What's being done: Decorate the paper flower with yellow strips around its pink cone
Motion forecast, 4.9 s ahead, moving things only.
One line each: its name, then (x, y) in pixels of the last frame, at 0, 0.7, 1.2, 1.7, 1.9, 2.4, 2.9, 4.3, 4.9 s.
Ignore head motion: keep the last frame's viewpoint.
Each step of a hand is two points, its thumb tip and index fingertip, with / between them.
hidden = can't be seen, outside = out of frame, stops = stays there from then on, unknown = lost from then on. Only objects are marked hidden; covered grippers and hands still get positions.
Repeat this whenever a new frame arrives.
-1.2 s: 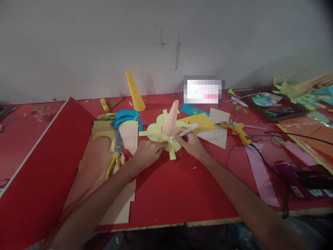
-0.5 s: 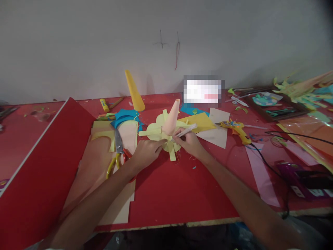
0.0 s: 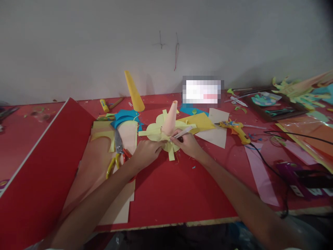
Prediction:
white pen-shaped craft tool: (183, 133) (181, 133) (182, 133) (188, 138) (186, 138) (185, 138) (184, 137) (187, 143) (186, 143)
left hand: (159, 146)/(166, 141) (158, 146)/(165, 142) (158, 146)/(166, 142) (158, 150)/(167, 148) (159, 150)/(168, 149) (158, 151)/(167, 150) (158, 151)/(167, 149) (163, 159)/(171, 159) (162, 159)/(171, 158)
right hand: (170, 137)/(173, 140) (170, 140)/(174, 142) (170, 140)/(176, 142) (175, 142)/(177, 143) (174, 143)/(177, 145) (171, 143)/(176, 145) (172, 144)/(177, 146) (173, 149)/(176, 152) (174, 149)/(178, 152)

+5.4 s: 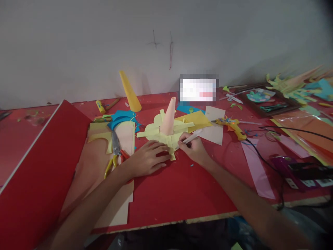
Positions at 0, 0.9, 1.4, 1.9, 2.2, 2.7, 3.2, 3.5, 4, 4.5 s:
white pen-shaped craft tool: (191, 137) (184, 144) stops
left hand: (166, 163)/(172, 157) (165, 171)/(174, 161) stops
right hand: (178, 143)/(182, 146) (172, 152)/(177, 154) (171, 149)/(178, 152) (171, 149)/(177, 152) (172, 148)/(177, 151) (171, 150)/(177, 152) (172, 148)/(178, 152) (172, 148)/(178, 151) (170, 150)/(176, 153) (170, 151)/(176, 153)

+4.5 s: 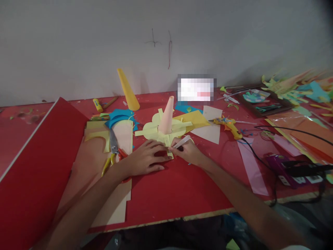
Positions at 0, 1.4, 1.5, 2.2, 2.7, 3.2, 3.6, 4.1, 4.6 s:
white pen-shaped craft tool: (182, 142) (193, 130) (194, 130) (184, 140) (196, 131) (181, 152) (174, 160) (183, 155) (189, 149)
left hand: (163, 168)/(171, 159) (163, 168)/(172, 160) (163, 168)/(172, 159) (160, 148)/(162, 145) (134, 131)/(131, 147) (137, 131)/(131, 147) stops
right hand: (168, 150)/(173, 152) (181, 133)/(185, 139) (183, 131)/(187, 137) (170, 145)/(168, 144) (187, 129)/(189, 141) (169, 147)/(166, 149) (166, 153)/(162, 153) (173, 145)/(167, 144) (181, 139)/(175, 132)

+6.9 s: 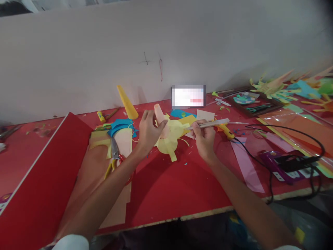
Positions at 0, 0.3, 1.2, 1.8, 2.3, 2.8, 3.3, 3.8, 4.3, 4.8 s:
white pen-shaped craft tool: (212, 124) (189, 133) (174, 131) (174, 131) (175, 132) (196, 143) (183, 137) stops
left hand: (165, 121)/(158, 120) (167, 123)/(160, 120) (162, 147)/(165, 146) (162, 148)/(165, 145) (162, 148)/(165, 145) (161, 151)/(170, 149) stops
right hand: (195, 123)/(193, 129) (176, 135)/(175, 137) (166, 139)/(169, 141) (167, 139)/(171, 142) (168, 139)/(171, 142) (178, 142)/(177, 143) (173, 143)/(175, 145) stops

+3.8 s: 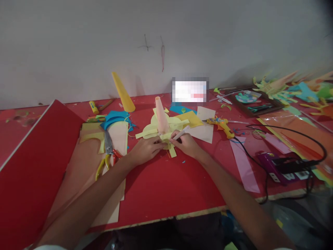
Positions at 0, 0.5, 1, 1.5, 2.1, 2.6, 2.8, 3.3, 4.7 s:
white pen-shaped craft tool: (181, 133) (180, 135) (181, 135) (185, 133) (184, 140) stops
left hand: (160, 146)/(166, 147) (159, 147)/(167, 147) (160, 147)/(167, 148) (159, 147)/(167, 147) (166, 158)/(171, 154) (167, 158)/(171, 154) (167, 158)/(170, 154) (167, 159)/(171, 152) (167, 160)/(172, 155)
right hand: (170, 139)/(173, 142) (169, 140)/(173, 143) (169, 139)/(173, 142) (173, 138)/(177, 142) (170, 146)/(176, 149) stops

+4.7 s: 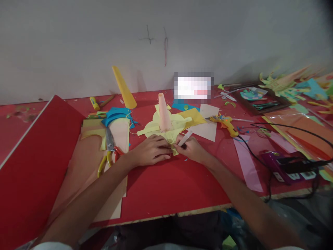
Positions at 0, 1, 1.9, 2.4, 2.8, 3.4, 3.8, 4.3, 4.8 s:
white pen-shaped craft tool: (185, 138) (187, 136) (186, 137) (186, 138) (186, 139) (186, 139) (191, 130) stops
left hand: (169, 158)/(174, 153) (169, 158)/(174, 153) (169, 157)/(174, 153) (169, 159)/(173, 153) (169, 159)/(173, 153) (169, 158)/(174, 154) (168, 139)/(169, 141) (168, 140)/(169, 144) (164, 141)/(167, 145)
right hand: (174, 146)/(180, 148) (175, 145)/(180, 147) (173, 144)/(178, 147) (174, 144)/(178, 148) (173, 146)/(177, 148) (173, 146)/(179, 149) (178, 131)/(181, 136) (176, 133)/(178, 137) (176, 133)/(177, 137)

